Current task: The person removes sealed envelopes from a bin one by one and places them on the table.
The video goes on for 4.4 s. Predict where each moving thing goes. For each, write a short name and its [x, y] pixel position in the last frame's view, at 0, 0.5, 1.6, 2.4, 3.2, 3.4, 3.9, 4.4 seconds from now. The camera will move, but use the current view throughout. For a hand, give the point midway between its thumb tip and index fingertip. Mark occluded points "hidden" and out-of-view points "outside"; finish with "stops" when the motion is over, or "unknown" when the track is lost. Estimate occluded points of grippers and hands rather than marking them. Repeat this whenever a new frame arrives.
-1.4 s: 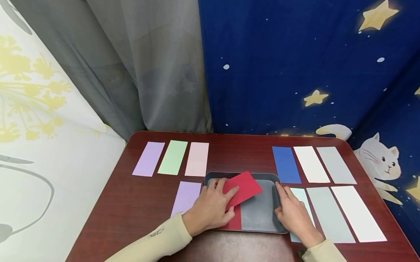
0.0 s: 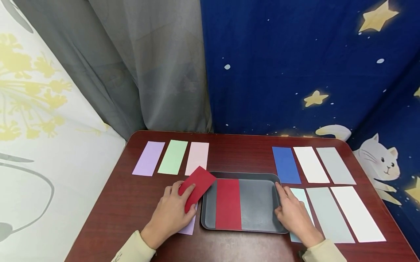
red envelope: [194, 189] [172, 193] [157, 201] stops
left hand: [189, 196] [170, 198] [158, 203] [204, 192] [231, 213] [231, 213] [228, 208] [228, 209]

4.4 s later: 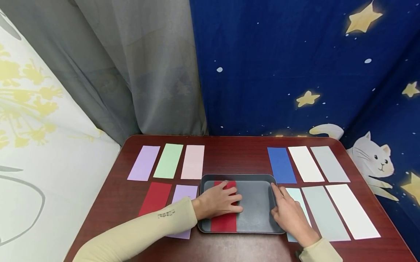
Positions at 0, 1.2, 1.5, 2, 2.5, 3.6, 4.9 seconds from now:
red envelope: [224, 206] [227, 204] [228, 204] [229, 203] [228, 204] [222, 200] [190, 196]
left hand: [224, 211] [222, 205] [223, 203] [224, 203] [223, 205] [223, 203] [187, 199]

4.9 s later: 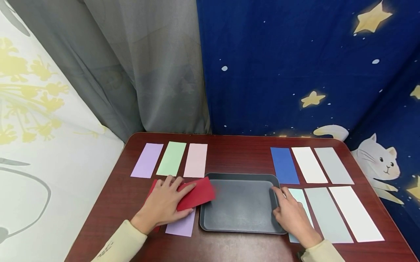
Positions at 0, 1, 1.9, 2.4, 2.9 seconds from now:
red envelope: [193, 194] [153, 196] [125, 202] stops
left hand: [189, 198] [152, 197] [129, 199] stops

